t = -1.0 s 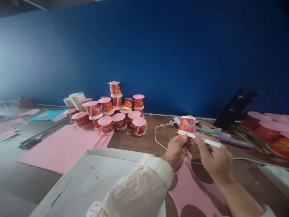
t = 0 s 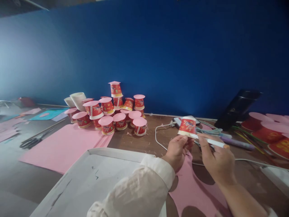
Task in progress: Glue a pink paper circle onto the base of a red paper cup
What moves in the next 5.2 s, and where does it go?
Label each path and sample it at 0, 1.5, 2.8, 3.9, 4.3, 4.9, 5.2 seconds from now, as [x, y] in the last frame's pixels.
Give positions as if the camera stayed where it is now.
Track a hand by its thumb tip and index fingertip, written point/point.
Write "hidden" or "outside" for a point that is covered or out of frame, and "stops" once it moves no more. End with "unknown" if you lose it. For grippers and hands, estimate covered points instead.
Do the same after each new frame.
white marker pen with orange end: [209, 141] [210, 140] [209, 140] [213, 140] stops
right hand: [200, 138]/[196, 135] [201, 137]/[197, 135] [202, 137]/[198, 135] [204, 137]/[202, 134] stops

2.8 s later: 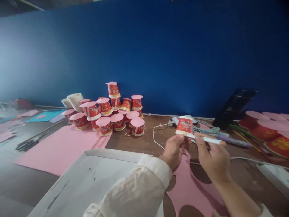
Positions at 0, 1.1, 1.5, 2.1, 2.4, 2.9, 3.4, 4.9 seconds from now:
red patterned paper cup: [184, 127] [185, 127] [185, 126] [184, 127] [185, 127] [185, 126] [195, 130] [187, 127]
white marker pen with orange end: [205, 139] [210, 138] [209, 139] [211, 139] [211, 139] [215, 139] [210, 140] [207, 140]
left hand: [186, 133]/[186, 135] [186, 133]/[186, 136] [186, 133]/[185, 136] [183, 133]/[183, 135] [183, 132]/[183, 135] [180, 133]/[182, 134] [183, 136]/[187, 138] [191, 135]/[191, 140]
right hand: [198, 136]/[194, 134] [200, 135]/[199, 133] [200, 136]/[196, 134] [200, 136]/[199, 134] [200, 136]/[198, 134] [206, 134]/[201, 131] [198, 130]/[196, 131] [197, 136]/[193, 134]

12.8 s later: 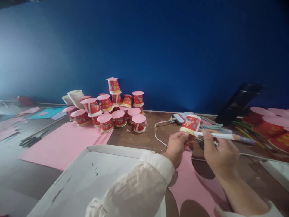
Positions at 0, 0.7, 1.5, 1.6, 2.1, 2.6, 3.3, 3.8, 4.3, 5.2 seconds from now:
red patterned paper cup: [191, 124] [190, 124] [190, 124] [190, 124] [191, 124] [192, 125] [199, 126] [202, 128] [189, 123] [188, 124]
white marker pen with orange end: [216, 135] [215, 135] [212, 136] [215, 135] [213, 135] [213, 136] [218, 136] [217, 136] [211, 138] [209, 138]
left hand: [192, 131]/[192, 135] [188, 130]/[189, 133] [190, 130]/[189, 134] [191, 130]/[190, 134] [192, 131]/[192, 135] [194, 132]/[194, 136] [187, 133]/[191, 134] [200, 136]/[200, 139] [190, 130]/[190, 133] [192, 130]/[192, 135]
right hand: [204, 132]/[202, 131] [205, 132]/[203, 131] [201, 133]/[198, 131] [204, 133]/[201, 130] [202, 133]/[198, 131] [200, 133]/[198, 131] [208, 125]/[202, 125] [204, 126]/[200, 128] [201, 134]/[198, 129] [198, 133]/[194, 131]

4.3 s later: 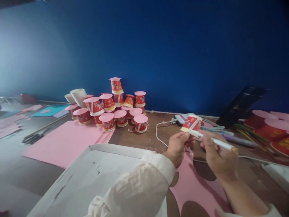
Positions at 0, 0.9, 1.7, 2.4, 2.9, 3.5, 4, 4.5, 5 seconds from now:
red patterned paper cup: [191, 124] [190, 125] [191, 124] [191, 125] [191, 126] [192, 126] [192, 127] [192, 127] [198, 127]
right hand: [203, 136]/[199, 130] [200, 134]/[196, 133] [205, 134]/[201, 132] [203, 134]/[199, 133] [202, 134]/[199, 133] [205, 133]/[202, 133] [204, 134]/[201, 134] [202, 135]/[199, 134] [207, 127]/[204, 127]

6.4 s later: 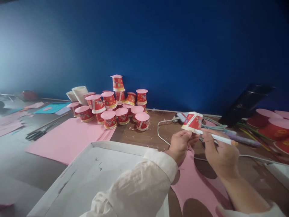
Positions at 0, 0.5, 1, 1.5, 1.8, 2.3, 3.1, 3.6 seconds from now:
left hand: [195, 130]/[195, 132] [196, 130]/[196, 133] [200, 132]/[198, 137] stops

